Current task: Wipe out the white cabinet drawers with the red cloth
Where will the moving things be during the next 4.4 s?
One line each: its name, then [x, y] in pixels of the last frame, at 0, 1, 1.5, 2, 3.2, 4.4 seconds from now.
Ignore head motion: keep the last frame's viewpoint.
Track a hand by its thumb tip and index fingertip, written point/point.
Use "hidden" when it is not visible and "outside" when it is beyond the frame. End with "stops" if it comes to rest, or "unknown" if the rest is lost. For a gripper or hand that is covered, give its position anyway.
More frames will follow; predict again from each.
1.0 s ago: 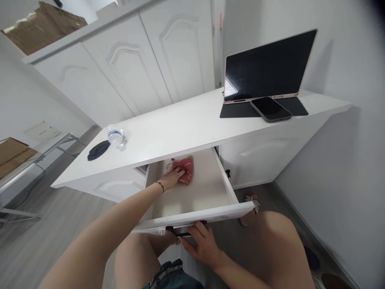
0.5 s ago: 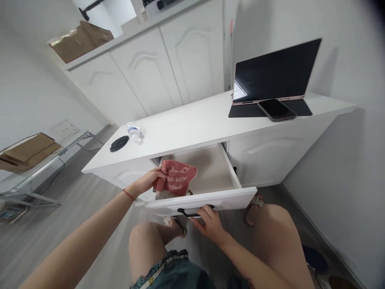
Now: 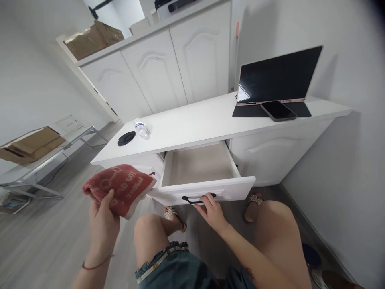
red cloth: [119, 188] [182, 174] [197, 171] [219, 168] [227, 185] [162, 187]
white drawer with black handle: [200, 177] [199, 164] stops
left hand: [117, 187]/[112, 182] [185, 192]/[191, 188] [202, 186]/[206, 184] [223, 183]/[226, 182] [231, 197]/[233, 191] [159, 196]/[169, 189]
right hand: [196, 205]/[199, 203] [198, 191]/[197, 187] [208, 198]/[205, 193] [217, 204]/[213, 203] [205, 194]/[203, 195] [208, 217]/[204, 217]

